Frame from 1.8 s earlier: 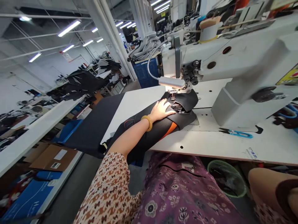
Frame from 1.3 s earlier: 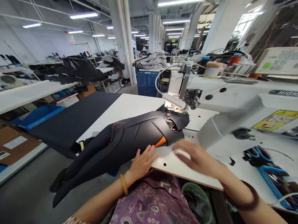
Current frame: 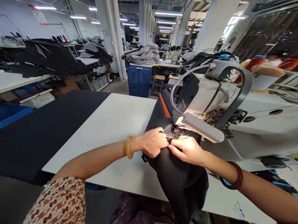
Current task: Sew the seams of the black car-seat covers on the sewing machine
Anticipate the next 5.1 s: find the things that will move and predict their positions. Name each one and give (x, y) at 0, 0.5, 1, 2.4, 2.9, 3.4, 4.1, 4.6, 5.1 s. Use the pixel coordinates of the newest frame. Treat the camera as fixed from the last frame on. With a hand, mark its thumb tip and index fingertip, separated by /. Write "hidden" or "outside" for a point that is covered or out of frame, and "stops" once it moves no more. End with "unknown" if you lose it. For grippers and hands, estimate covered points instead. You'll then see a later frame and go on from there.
black car-seat cover with orange stripe: (171, 152) (180, 151) (179, 153) (180, 154) (178, 154) (179, 155) (172, 150) stops
left hand: (159, 144)/(160, 145) (172, 139)/(168, 136) (170, 126)/(166, 126) (174, 140)/(170, 138) (172, 140)/(171, 137) (172, 159)/(172, 141) (166, 142)/(172, 141) (165, 140)/(171, 138) (161, 138)/(171, 135)
right hand: (170, 144)/(177, 151) (181, 153)/(188, 155) (178, 142)/(183, 136) (181, 148)/(177, 145) (176, 144)/(175, 143) (174, 148)/(176, 148) (174, 142)/(171, 137) (181, 136)/(181, 130) (179, 133)/(177, 128)

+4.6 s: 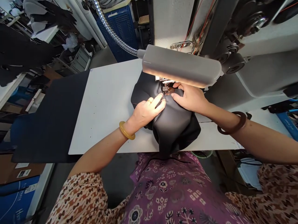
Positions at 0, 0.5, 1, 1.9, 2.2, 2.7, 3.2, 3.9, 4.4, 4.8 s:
black car-seat cover with orange stripe: (167, 115) (168, 113) (171, 113) (173, 115) (173, 116) (171, 111) (171, 114) (171, 113) (171, 112) (169, 112)
right hand: (174, 95)/(174, 88) (171, 91)/(170, 86) (170, 90)/(168, 85) (168, 83)/(160, 81) (169, 87)/(164, 84) (169, 88)/(165, 85) unknown

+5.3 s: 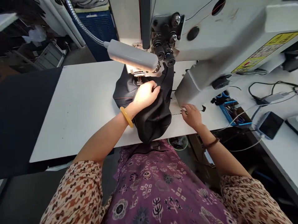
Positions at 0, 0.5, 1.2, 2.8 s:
black car-seat cover with orange stripe: (147, 105) (144, 100) (140, 99) (142, 108)
blue thread snips: (185, 111) (188, 108) (174, 91) (178, 121)
left hand: (158, 88)/(155, 92) (150, 99)/(153, 99) (149, 101)/(155, 100) unknown
right hand: (183, 112)/(180, 109) (188, 106)/(189, 110) (168, 95)/(176, 96) (154, 109)/(150, 111)

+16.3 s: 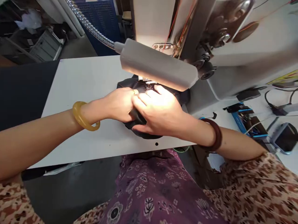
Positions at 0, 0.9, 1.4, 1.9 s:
right hand: (137, 128)/(139, 110) (161, 111)/(157, 108) unknown

